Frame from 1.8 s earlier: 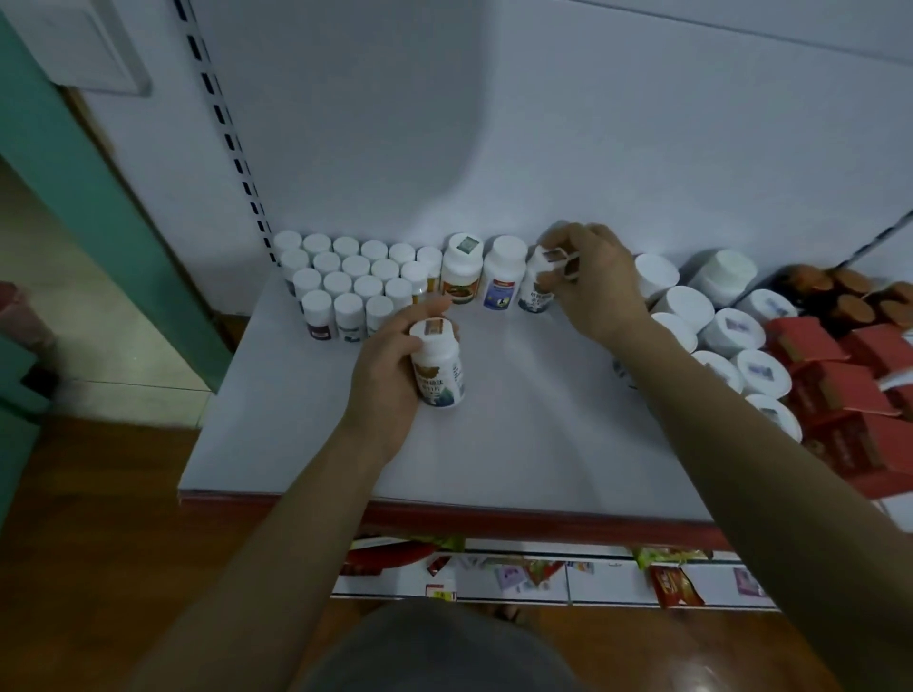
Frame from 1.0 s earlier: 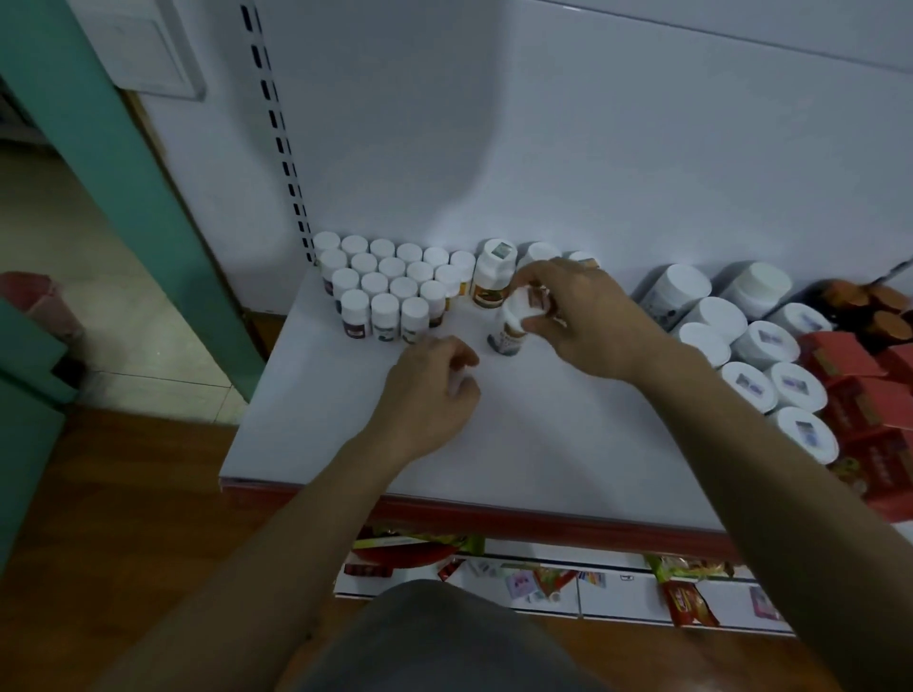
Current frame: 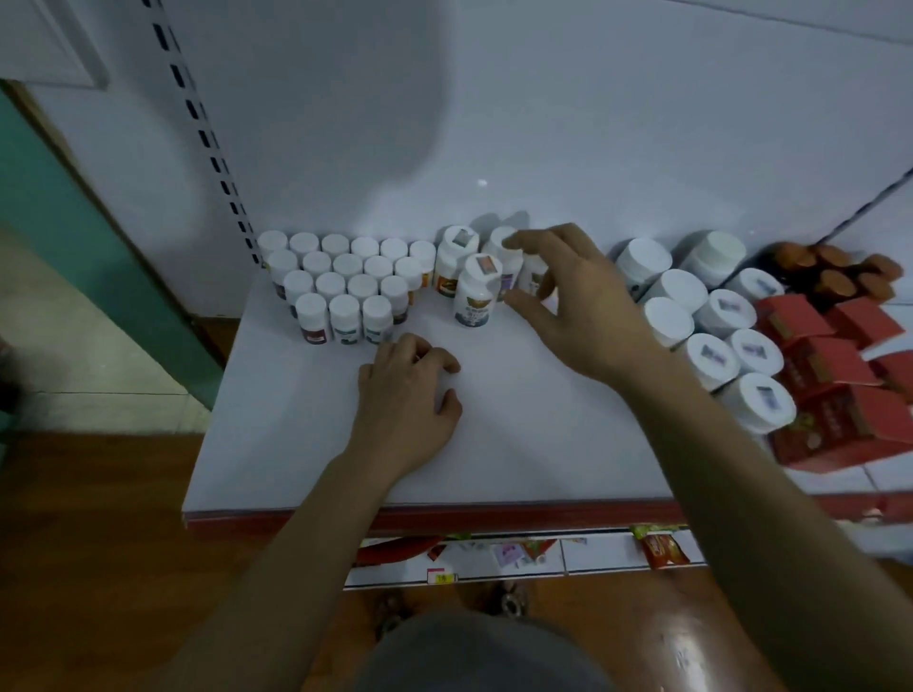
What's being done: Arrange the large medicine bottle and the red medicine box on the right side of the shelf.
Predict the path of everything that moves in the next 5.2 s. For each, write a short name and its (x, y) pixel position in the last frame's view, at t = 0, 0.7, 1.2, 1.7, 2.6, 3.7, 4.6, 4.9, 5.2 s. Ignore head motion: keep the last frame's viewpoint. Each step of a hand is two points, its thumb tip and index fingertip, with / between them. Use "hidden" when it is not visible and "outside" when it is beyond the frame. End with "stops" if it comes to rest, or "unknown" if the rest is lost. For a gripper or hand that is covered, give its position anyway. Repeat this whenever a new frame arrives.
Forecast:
large white jar with gold label: (665, 324) (675, 338) (889, 327) outside outside hidden hidden hidden hidden
large white jar with lid sticker: (758, 404) (800, 428) outside outside outside hidden hidden hidden hidden
left hand: (453, 388)/(452, 364) (657, 358)/(664, 318) (813, 294)/(791, 275) outside outside outside outside outside outside
right hand: (506, 294)/(507, 246) (747, 433)/(764, 384) outside outside outside outside outside outside outside

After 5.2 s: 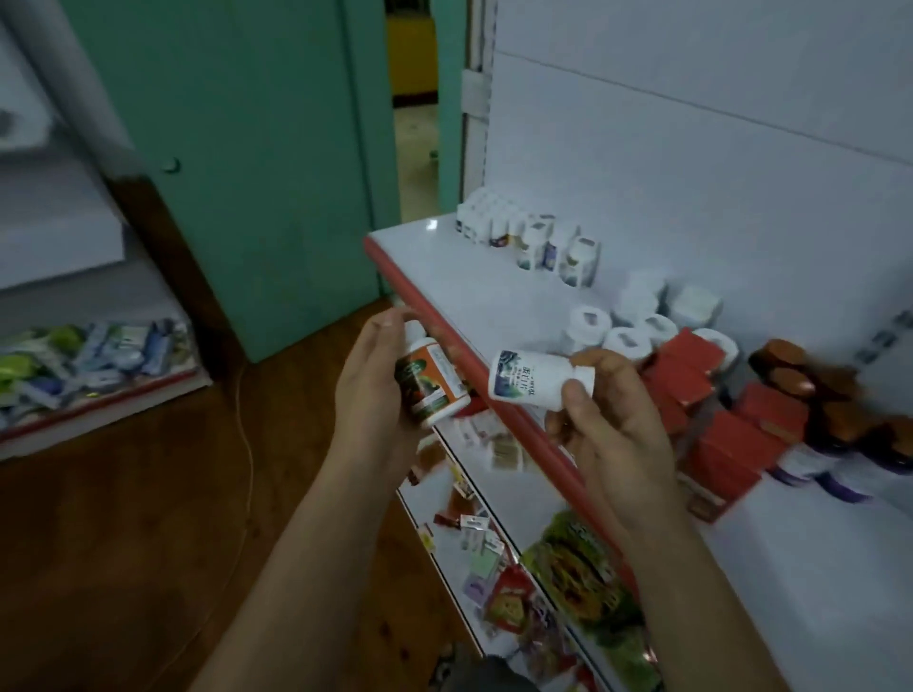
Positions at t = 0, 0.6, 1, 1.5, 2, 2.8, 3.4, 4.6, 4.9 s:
white bottle with orange cap sticker: (532, 245) (532, 245) (532, 245) (532, 245) (532, 245) (529, 236) (525, 234) (509, 207) (502, 195)
white bottle with orange label: (429, 374) (424, 244) (464, 222) (471, 236) (478, 222) (586, 263) (592, 268) stops
white bottle with blue-green print: (541, 381) (509, 265) (541, 252) (544, 260) (545, 259) (545, 259) (535, 243) (524, 219) (519, 209)
large white jar with plain lid: (641, 295) (641, 295) (641, 295) (641, 295) (641, 295) (641, 295) (641, 295) (635, 226) (651, 272)
large white jar with plain lid: hidden (625, 312) (625, 312) (625, 312) (625, 312) (625, 312) (625, 312) (704, 297) (862, 471)
left hand: (401, 318)/(424, 320) (416, 214)/(430, 218) (483, 210)/(486, 214) (475, 262)/(497, 228) (476, 245)/(497, 216) (524, 242)/(535, 227) (522, 246)/(536, 225) (628, 221)/(639, 186) (633, 243)/(643, 232)
right hand: (561, 388)/(566, 371) (521, 266)/(529, 247) (540, 250)/(555, 229) (549, 254)/(559, 235) (518, 218)/(529, 207) (600, 262)/(603, 253) (538, 251)/(552, 236) (692, 280)/(746, 278) (851, 472)/(892, 490)

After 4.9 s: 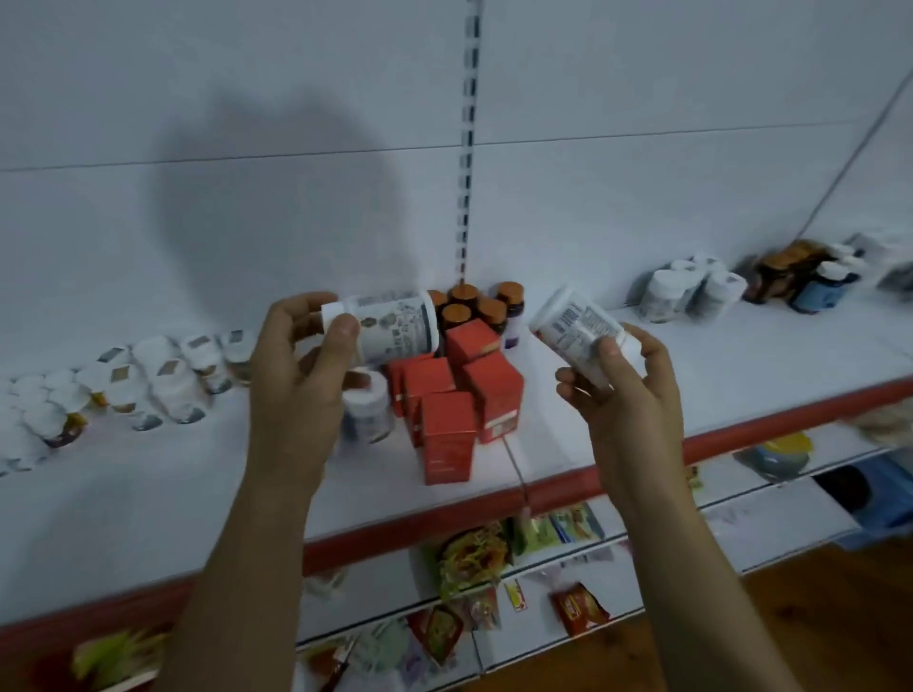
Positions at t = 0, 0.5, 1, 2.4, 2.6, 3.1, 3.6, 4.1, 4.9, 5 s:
large white jar with plain lid: (381, 330) (709, 354) (704, 307) hidden hidden hidden (703, 298) stops
large white jar with plain lid: (585, 335) outside (847, 337) hidden hidden hidden (755, 289) stops
white bottle with green label: hidden hidden hidden (872, 242) (866, 245) outside (803, 308) (600, 590) (93, 466) (79, 439)
white bottle with green label: hidden hidden hidden outside outside outside (844, 286) (619, 404) (228, 368) (214, 352)
left hand: (348, 320)/(340, 305) (695, 329)/(702, 325) (727, 306)/(726, 277) (869, 237)/(881, 231) (867, 239)/(876, 236) outside (815, 292)/(784, 277) (585, 599)/(538, 567) (45, 466)/(35, 437) (44, 432)/(28, 409)
right hand: (598, 343)/(605, 333) outside/(911, 428) (860, 319)/(894, 305) outside outside outside (883, 277)/(860, 273) (662, 397)/(627, 391) (252, 355)/(246, 337) (229, 341)/(234, 324)

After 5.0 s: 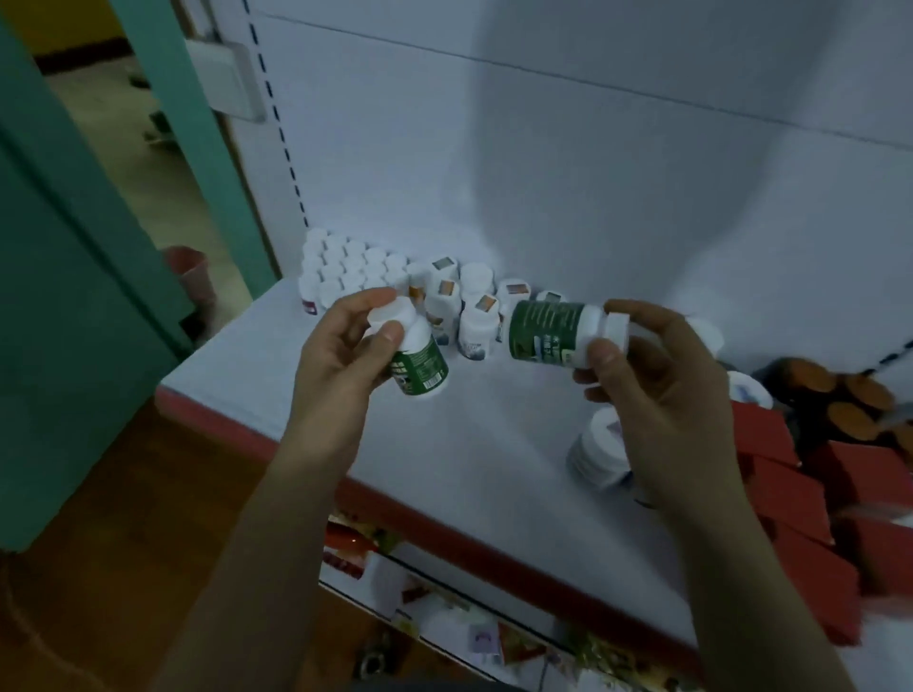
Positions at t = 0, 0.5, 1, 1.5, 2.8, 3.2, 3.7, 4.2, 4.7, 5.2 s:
white bottle with green label: (411, 347) (408, 335) (420, 343) (438, 360) (449, 336) stops
white bottle with green label: (566, 334) (529, 334) (517, 334) stops
large white jar with lid sticker: (602, 447) (602, 447) (602, 447) (602, 447) (602, 447) (601, 406) outside outside outside hidden
tall white bottle with red label: (702, 337) (702, 337) (702, 337) (702, 337) (676, 362) (728, 350) outside outside outside hidden
left hand: (394, 329)/(393, 301) (410, 328)/(412, 292) (418, 373)/(420, 305) (432, 389)/(432, 343) (526, 410)/(539, 388) (619, 441)/(616, 387) outside outside outside outside
right hand: (600, 338)/(606, 316) (519, 328)/(536, 297) (504, 326)/(527, 291) (432, 357)/(425, 319) (677, 322)/(728, 322) (737, 340)/(812, 317) outside outside outside unknown

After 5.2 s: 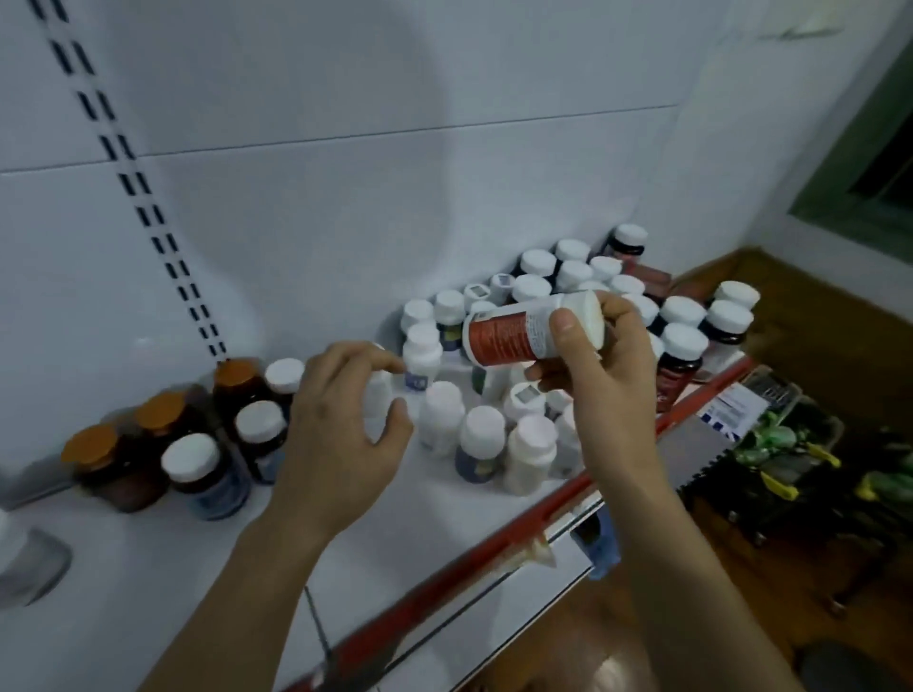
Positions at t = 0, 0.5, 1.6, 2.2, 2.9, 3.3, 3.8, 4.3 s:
tall white bottle with red label: (532, 330) (621, 301) hidden hidden hidden hidden hidden hidden
white bottle with green label: hidden (572, 327) (401, 306) hidden hidden hidden hidden hidden
left hand: (397, 401)/(400, 373) (521, 288)/(534, 269) (152, 316)/(182, 292) unknown
right hand: (564, 314)/(573, 310) (599, 299)/(605, 276) (422, 271)/(399, 250) unknown

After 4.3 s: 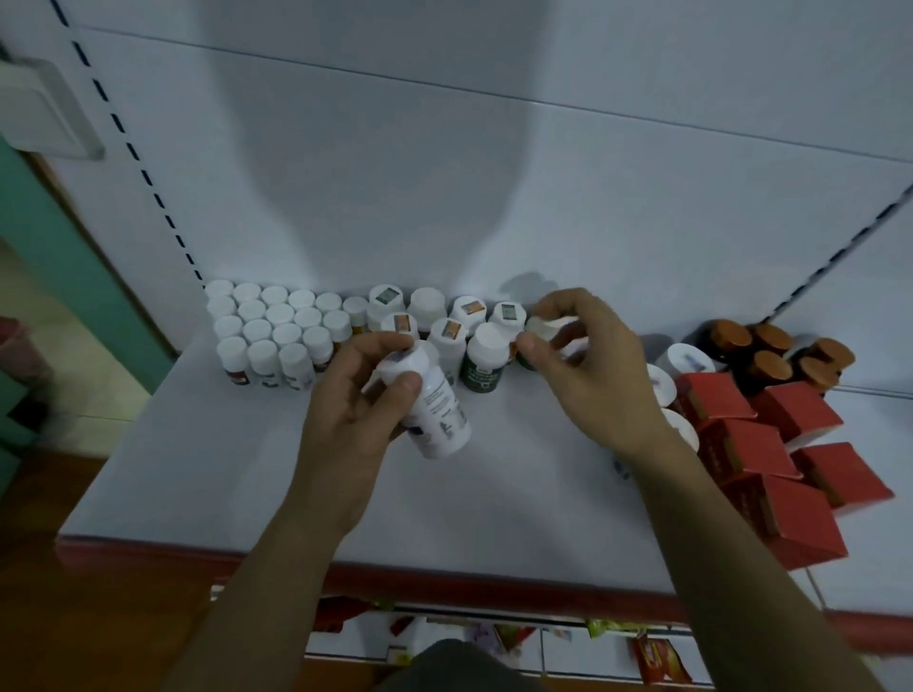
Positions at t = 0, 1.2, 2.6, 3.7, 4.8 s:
white bottle with barcode label: (427, 404) (528, 365) hidden hidden hidden
large white jar with lid sticker: (658, 385) (658, 385) outside outside hidden
large white jar with lid sticker: (676, 432) (676, 432) outside outside outside
left hand: (414, 383)/(414, 349) (420, 390)/(429, 357) outside outside outside
right hand: (523, 334)/(538, 312) (522, 377)/(525, 330) outside outside outside

